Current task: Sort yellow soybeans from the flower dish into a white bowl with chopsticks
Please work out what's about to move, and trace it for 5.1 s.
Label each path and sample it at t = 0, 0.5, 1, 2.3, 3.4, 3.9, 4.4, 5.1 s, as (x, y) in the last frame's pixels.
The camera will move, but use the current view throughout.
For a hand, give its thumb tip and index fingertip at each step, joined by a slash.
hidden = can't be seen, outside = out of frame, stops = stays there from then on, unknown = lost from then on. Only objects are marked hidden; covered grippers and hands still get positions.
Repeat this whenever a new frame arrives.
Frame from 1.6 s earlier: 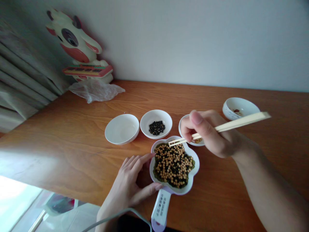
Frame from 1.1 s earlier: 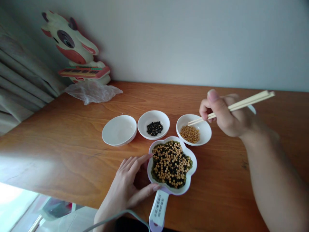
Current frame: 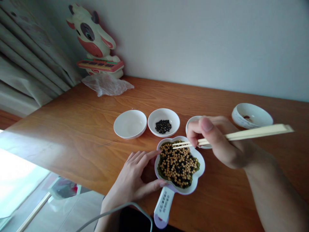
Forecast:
pair of wooden chopsticks: (231, 137) (205, 144) (203, 144) (199, 143) (250, 113) (254, 113) (246, 132) (208, 152)
left hand: (166, 184)/(161, 153) (167, 184)/(161, 146) stops
right hand: (200, 125)/(199, 150) (182, 133)/(184, 152) (179, 133)/(183, 152) (178, 133)/(182, 152) (229, 96)/(220, 123) (237, 93)/(222, 122) (221, 111)/(217, 147) (178, 148)/(189, 172)

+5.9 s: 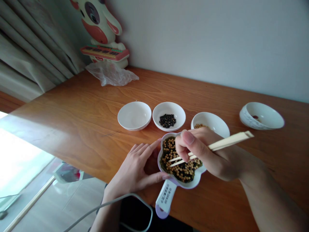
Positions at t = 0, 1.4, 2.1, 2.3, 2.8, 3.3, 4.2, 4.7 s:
pair of wooden chopsticks: (211, 148) (216, 149) (212, 148) (209, 148) (207, 147) (211, 146) (209, 141) (204, 143)
right hand: (181, 139)/(190, 163) (183, 138)/(193, 162) (186, 137)/(192, 165) (182, 136)/(190, 163) (176, 140)/(188, 163) (183, 134)/(191, 162) (187, 127)/(191, 159) (182, 131)/(188, 162)

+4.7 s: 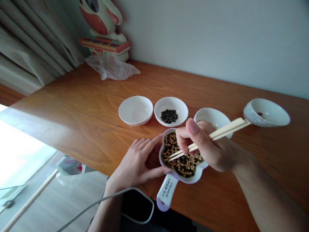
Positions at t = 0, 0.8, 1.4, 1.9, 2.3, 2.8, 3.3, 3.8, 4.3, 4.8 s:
pair of wooden chopsticks: (209, 138) (205, 131) (204, 133) (202, 130) (201, 129) (207, 131) (204, 127) (204, 128) (198, 127) (208, 121)
right hand: (187, 125)/(190, 157) (184, 116)/(188, 149) (184, 117)/(190, 151) (182, 117)/(187, 148) (180, 117)/(186, 147) (181, 119)/(188, 148) (189, 111)/(190, 144) (187, 111)/(189, 145) (186, 107)/(188, 140) (197, 100)/(195, 137)

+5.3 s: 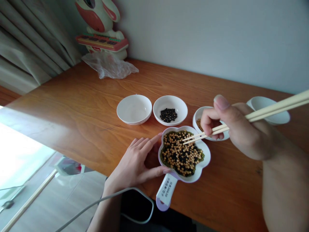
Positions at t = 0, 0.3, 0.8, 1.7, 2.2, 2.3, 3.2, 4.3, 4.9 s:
pair of wooden chopsticks: (245, 119) (236, 122) (225, 125) (217, 128) (226, 123) (236, 122) (246, 126) (239, 126) (233, 126)
right hand: (215, 100)/(213, 138) (204, 106)/(204, 142) (198, 109)/(196, 140) (190, 113)/(189, 139) (200, 107)/(197, 137) (205, 106)/(202, 138) (206, 113)/(212, 142) (201, 111)/(209, 144) (199, 112)/(206, 143)

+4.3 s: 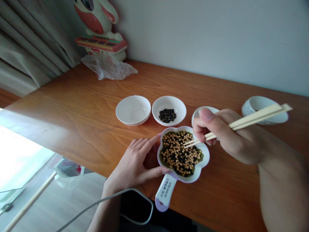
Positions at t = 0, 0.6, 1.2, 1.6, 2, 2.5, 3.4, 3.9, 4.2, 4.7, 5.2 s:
pair of wooden chopsticks: (236, 126) (230, 125) (270, 113) (286, 101) (263, 107) (271, 105) (259, 130) (294, 147) (285, 165) (236, 208) (233, 200)
yellow soybean: hidden hidden (207, 123) (217, 123) hidden hidden hidden hidden hidden hidden hidden
left hand: (169, 172)/(163, 135) (169, 172)/(163, 135) (168, 171)/(164, 135) (167, 170)/(163, 135) (166, 170)/(162, 135) (167, 170)/(162, 135) (168, 171)/(163, 133) (169, 172)/(164, 134) (169, 172)/(160, 135) (166, 164)/(164, 137) (160, 152)/(165, 137)
right hand: (198, 111)/(207, 144) (196, 112)/(204, 142) (281, 72)/(249, 121) (255, 84)/(245, 114) (238, 94)/(237, 121) (244, 93)/(238, 119) (218, 116)/(223, 143) (239, 131)/(238, 151) (278, 136)/(236, 157) (257, 198)/(222, 192) (250, 187)/(219, 186)

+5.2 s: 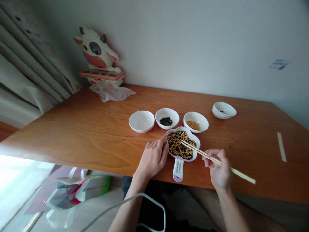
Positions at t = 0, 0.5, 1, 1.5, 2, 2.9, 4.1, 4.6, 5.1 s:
pair of wooden chopsticks: (217, 162) (218, 165) (221, 166) (218, 164) (219, 165) (249, 142) (247, 138) (244, 136) (255, 141)
left hand: (168, 146)/(169, 136) (168, 146)/(170, 135) (168, 146)/(169, 136) (169, 146)/(169, 136) (168, 147)/(168, 135) (168, 147)/(169, 135) (165, 148)/(166, 136) (164, 141)/(163, 132) (162, 137)/(164, 139)
right hand: (223, 151)/(209, 158) (224, 153)/(209, 161) (230, 155)/(210, 161) (228, 155)/(207, 159) (230, 154)/(206, 160) (267, 126)/(230, 135) (259, 123)/(230, 137) (237, 123)/(225, 142) (237, 128)/(226, 144)

